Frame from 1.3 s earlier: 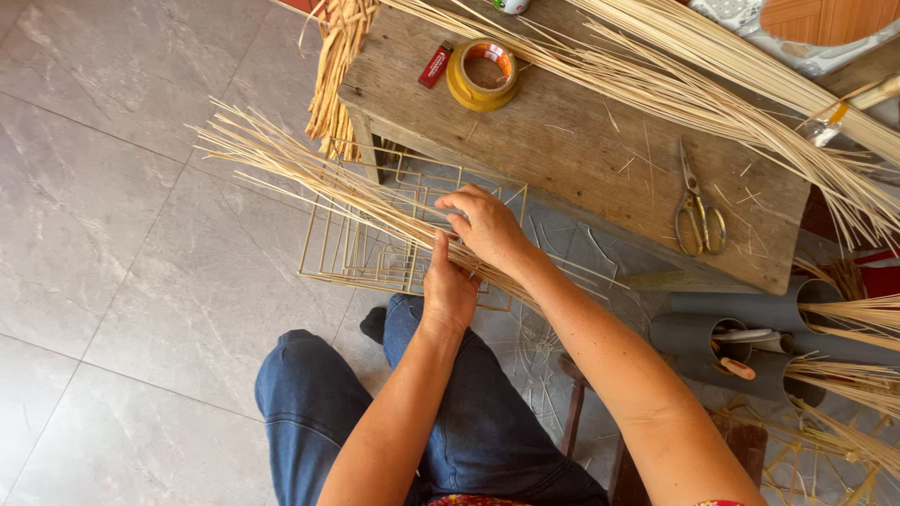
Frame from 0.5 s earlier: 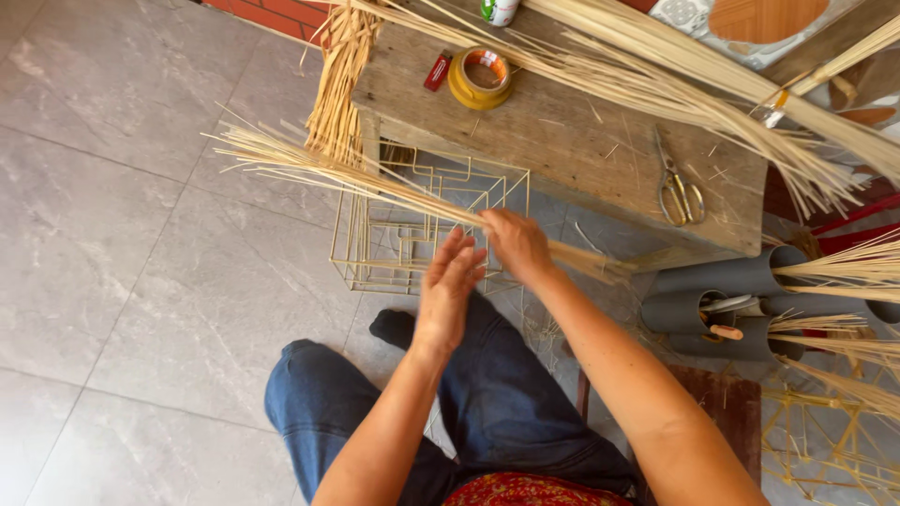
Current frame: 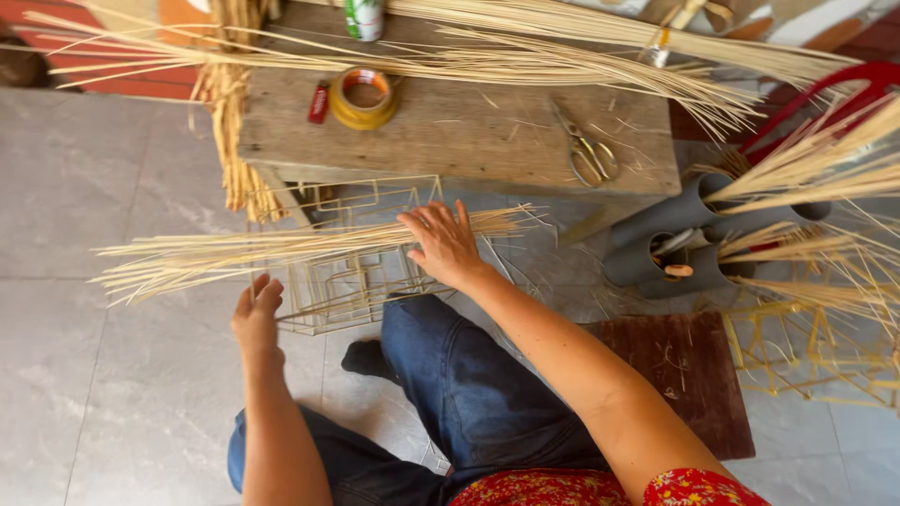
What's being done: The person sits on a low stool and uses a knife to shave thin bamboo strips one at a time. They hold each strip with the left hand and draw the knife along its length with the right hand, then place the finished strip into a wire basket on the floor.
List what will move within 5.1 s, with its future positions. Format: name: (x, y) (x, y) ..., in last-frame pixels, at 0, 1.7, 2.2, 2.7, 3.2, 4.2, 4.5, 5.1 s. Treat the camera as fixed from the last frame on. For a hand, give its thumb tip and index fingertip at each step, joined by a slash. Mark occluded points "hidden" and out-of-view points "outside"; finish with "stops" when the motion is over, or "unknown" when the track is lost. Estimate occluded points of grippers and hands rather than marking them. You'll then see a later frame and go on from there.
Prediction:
bundle of thin bamboo strips: (321, 243) (213, 238) stops
brass-handled scissors: (582, 145) (582, 145) (582, 145) (582, 145) (568, 121) (532, 144) stops
right hand: (412, 250)/(402, 211) (656, 226)/(668, 214) (662, 263)/(681, 255) (677, 249)/(698, 240) (594, 162)/(603, 142) (633, 243)/(657, 232) (646, 238)/(666, 228) (703, 246)/(701, 251)

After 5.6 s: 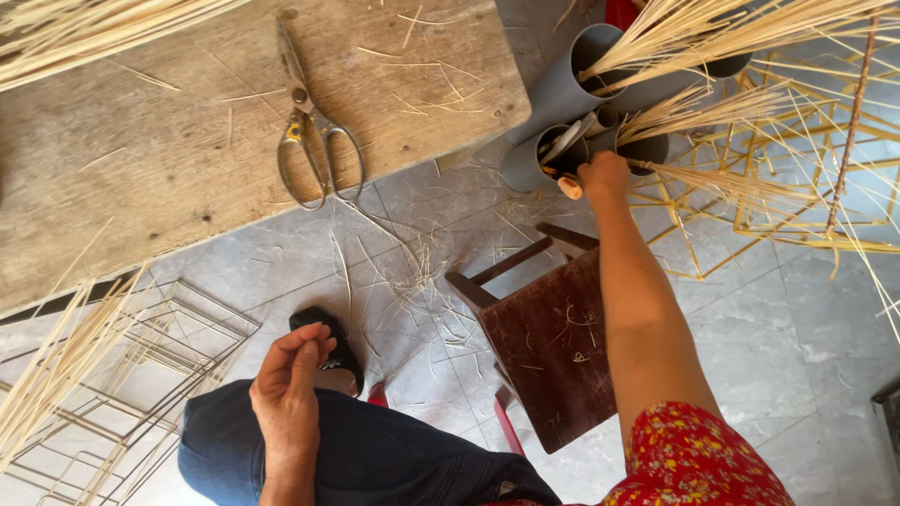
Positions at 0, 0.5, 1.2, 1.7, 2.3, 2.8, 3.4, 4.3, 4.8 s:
black-handled knife: hidden (625, 131) outside (121, 488) (103, 501) (136, 499) outside outside outside
left hand: (309, 341)/(314, 326) (293, 383)/(293, 364) outside outside outside outside outside outside outside
right hand: (580, 161)/(593, 162) (730, 212)/(728, 214) outside (57, 464)/(66, 464) (45, 493)/(75, 487) (87, 483)/(97, 482) outside outside outside

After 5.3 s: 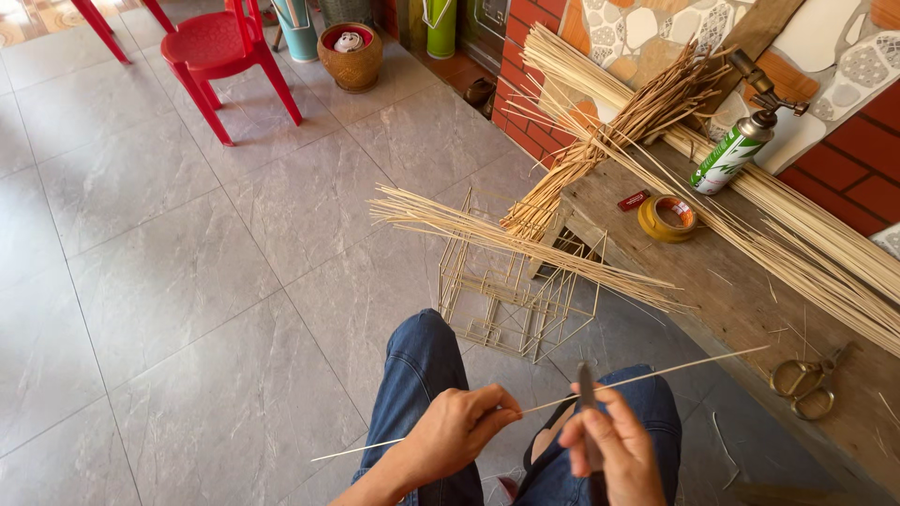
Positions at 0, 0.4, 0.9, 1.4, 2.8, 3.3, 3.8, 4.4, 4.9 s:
black-handled knife: (592, 443) (700, 434) (524, 437) (629, 438) (797, 429) (634, 460) (752, 439) (596, 418) (653, 423)
single thin bamboo strip: (541, 408) (473, 389) (545, 378) (513, 404) (550, 376) (600, 413) (530, 393) (518, 392) (550, 360)
left hand: (513, 417)/(510, 416) (444, 398)/(444, 398) (490, 401)/(490, 397) (468, 414)/(468, 410) (499, 394)/(499, 393) (571, 421)/(570, 412) (506, 402)/(503, 402) (487, 402)/(487, 401) (475, 387)/(475, 389)
right hand: (592, 413)/(575, 391) (711, 400)/(698, 377) (519, 411)/(507, 380) (633, 409)/(619, 383) (796, 424)/(796, 397) (635, 431)/(625, 402) (762, 422)/(755, 395) (595, 383)/(581, 365) (662, 382)/(661, 347)

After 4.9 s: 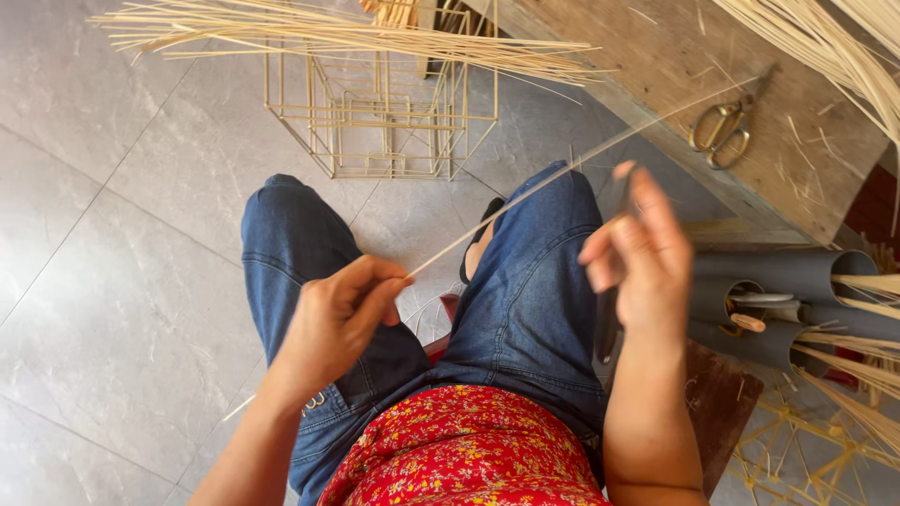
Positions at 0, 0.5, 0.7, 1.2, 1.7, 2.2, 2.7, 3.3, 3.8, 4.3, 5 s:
black-handled knife: (615, 267) (507, 298) (514, 289) (487, 316) (505, 293) (521, 306) (549, 313) (577, 315) (497, 314) (599, 252) (569, 260)
single thin bamboo strip: (485, 225) (555, 203) (553, 206) (570, 211) (569, 189) (545, 201) (563, 237) (578, 231) (564, 195) (596, 195) (594, 179)
left hand: (398, 283)/(402, 282) (408, 304)/(414, 305) (397, 312)/(403, 312) (417, 308)/(422, 303) (404, 306)/(410, 304) (434, 291)/(439, 283) (485, 288)/(487, 281) (484, 293)/(484, 287) (424, 304)/(424, 301) (395, 315)/(397, 312) (402, 313)/(399, 315)
right hand: (624, 218)/(622, 172) (497, 275)/(483, 245) (503, 266)/(487, 242) (475, 302)/(460, 262) (490, 273)/(474, 247) (512, 275)/(501, 230) (539, 276)/(525, 252) (567, 278)/(557, 228) (483, 287)/(468, 260) (598, 212)/(588, 177) (561, 218)/(548, 190)

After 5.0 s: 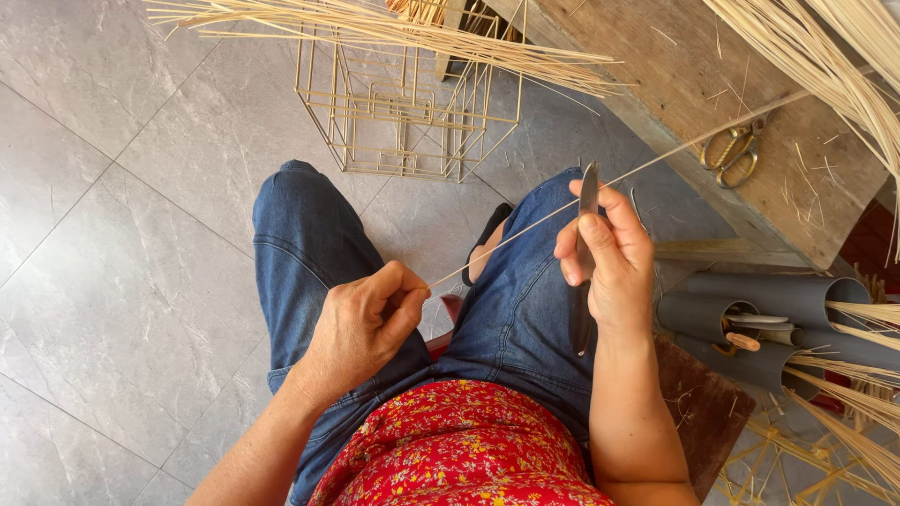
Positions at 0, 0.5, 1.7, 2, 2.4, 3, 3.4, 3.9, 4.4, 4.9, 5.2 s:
black-handled knife: (585, 257) (551, 272) (522, 295) (562, 274) (503, 287) (553, 276) (543, 283) (606, 270) (521, 298) (599, 276) (479, 318)
single thin bamboo strip: (619, 179) (598, 182) (629, 186) (614, 189) (596, 171) (466, 252) (416, 278) (355, 290) (405, 285) (343, 289) (440, 286)
left hand: (418, 295)/(414, 297) (413, 297)/(405, 298) (385, 307)/(384, 307) (366, 315)/(365, 315) (427, 303)/(433, 271) (387, 294)/(402, 285) (422, 282)/(433, 277) (363, 285)/(377, 282) (402, 287)/(416, 286) (354, 285)/(369, 280) (428, 298)/(438, 291)
right hand: (581, 215)/(570, 188) (543, 230)/(529, 211) (512, 261)/(498, 234) (554, 232)/(540, 213) (489, 262)/(474, 245) (548, 229)/(533, 212) (534, 241)/(518, 223) (626, 214)/(624, 178) (510, 262)/(495, 237) (612, 222)/(617, 181) (459, 295)/(444, 261)

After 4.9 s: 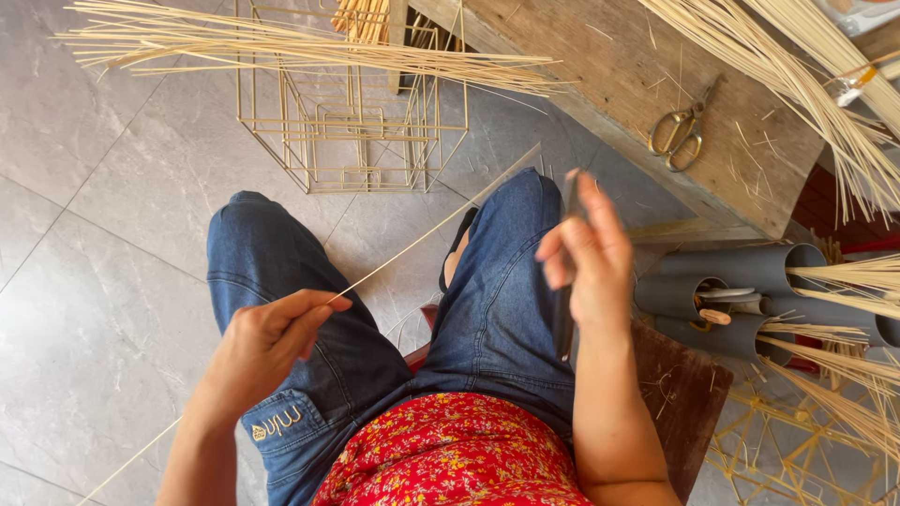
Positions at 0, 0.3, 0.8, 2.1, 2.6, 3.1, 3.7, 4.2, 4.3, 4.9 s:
black-handled knife: (567, 270) (455, 325) (561, 275) (585, 41) (517, 73) (502, 117) (506, 100) (504, 98) (492, 98) (481, 94)
single thin bamboo strip: (309, 315) (405, 300) (397, 266) (579, 41) (549, 35) stops
left hand: (326, 308)/(342, 301) (401, 311)/(411, 303) (329, 308)/(342, 297) (401, 220)/(408, 212) (404, 219)/(407, 208) (409, 215)/(412, 205) (405, 206)/(408, 195) stops
right hand: (571, 216)/(573, 175) (432, 305)/(415, 273) (569, 224)/(555, 201) (574, 43)/(582, 46) (506, 76)/(505, 72) (427, 81)/(440, 83) (435, 71)/(444, 70) (430, 65)/(440, 65) (418, 63)/(429, 65) (402, 83)/(416, 83)

